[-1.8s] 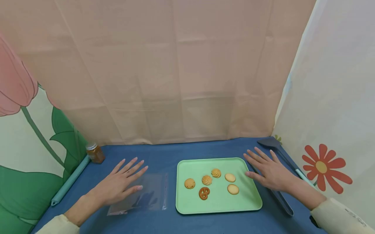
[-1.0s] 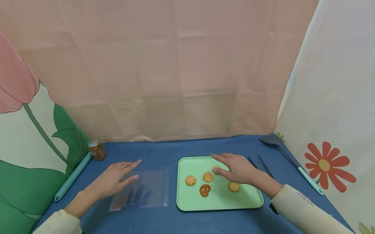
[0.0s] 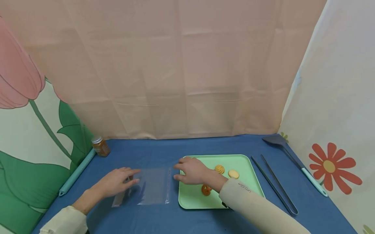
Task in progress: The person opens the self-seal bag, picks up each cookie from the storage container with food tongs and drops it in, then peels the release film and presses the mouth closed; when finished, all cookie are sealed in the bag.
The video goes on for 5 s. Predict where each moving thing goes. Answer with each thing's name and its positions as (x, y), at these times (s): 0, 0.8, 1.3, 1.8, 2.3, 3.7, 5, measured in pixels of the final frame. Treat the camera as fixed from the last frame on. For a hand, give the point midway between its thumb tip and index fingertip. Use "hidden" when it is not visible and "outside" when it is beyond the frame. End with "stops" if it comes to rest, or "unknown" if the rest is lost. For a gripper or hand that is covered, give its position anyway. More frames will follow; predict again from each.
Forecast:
clear plastic self-seal bag: (144, 187) (144, 187) (144, 187) (144, 187) (144, 187) (146, 185) (147, 178)
left hand: (138, 177) (141, 183) (142, 184) (143, 185) (144, 186) (144, 184) (140, 173)
right hand: (172, 174) (165, 181) (164, 182) stops

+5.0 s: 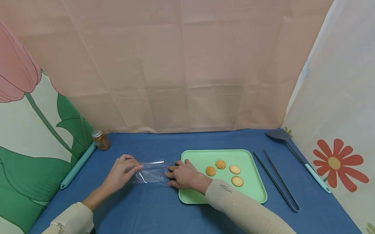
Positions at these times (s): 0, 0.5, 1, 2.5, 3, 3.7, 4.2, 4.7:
right hand: (164, 180) (163, 180) (162, 180) (163, 181) (164, 176) (204, 161) (248, 163) (271, 174)

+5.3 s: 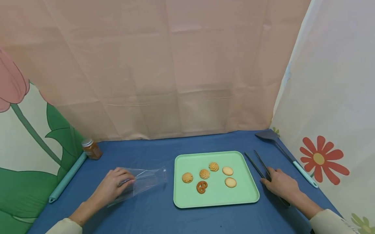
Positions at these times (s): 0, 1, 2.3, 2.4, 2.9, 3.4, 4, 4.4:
dark metal food tongs: (267, 177) (268, 174) (267, 165) (265, 165) (255, 163) (236, 164) (224, 170) (220, 175)
right hand: (263, 175) (265, 173) (263, 163) (262, 163) (249, 162) (233, 165) (221, 172) (217, 177)

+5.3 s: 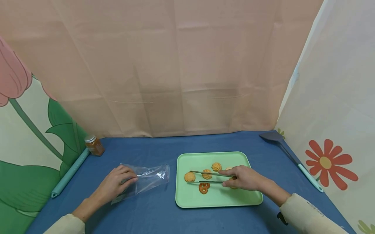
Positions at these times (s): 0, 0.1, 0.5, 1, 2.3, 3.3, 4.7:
dark metal food tongs: (223, 179) (223, 179) (222, 177) (222, 178) (210, 172) (192, 178) (169, 180)
round speckled cookie: (190, 177) (190, 177) (190, 177) (190, 177) (176, 171) (160, 182) (138, 183)
right hand: (218, 179) (218, 179) (217, 178) (217, 179) (205, 174) (187, 179) (164, 181)

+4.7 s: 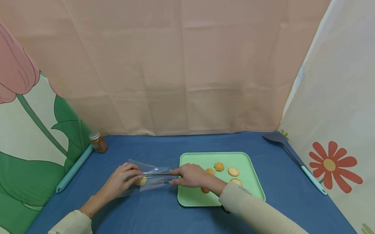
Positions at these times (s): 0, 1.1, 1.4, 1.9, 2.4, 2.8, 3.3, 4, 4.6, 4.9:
dark metal food tongs: (171, 178) (166, 178) (171, 178) (190, 176) (218, 174) (231, 175) (238, 178) (241, 179) stops
right hand: (166, 180) (161, 180) (167, 179) (185, 177) (215, 175) (227, 176) (234, 179) stops

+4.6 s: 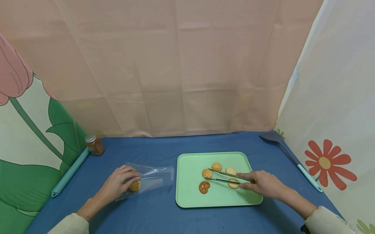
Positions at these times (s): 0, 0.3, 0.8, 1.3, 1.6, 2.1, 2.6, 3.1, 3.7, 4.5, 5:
dark metal food tongs: (239, 180) (239, 180) (240, 180) (236, 177) (231, 176) (219, 175) (209, 175) (201, 176) (187, 178) (172, 179) (166, 178)
swirled butter cookie: (207, 174) (207, 173) (207, 173) (203, 170) (198, 171) (185, 171) (176, 172) (169, 175) (156, 178) (141, 180) (137, 182)
right hand: (235, 180) (235, 180) (235, 180) (232, 178) (227, 177) (215, 176) (205, 176) (197, 177) (183, 179) (167, 180) (160, 180)

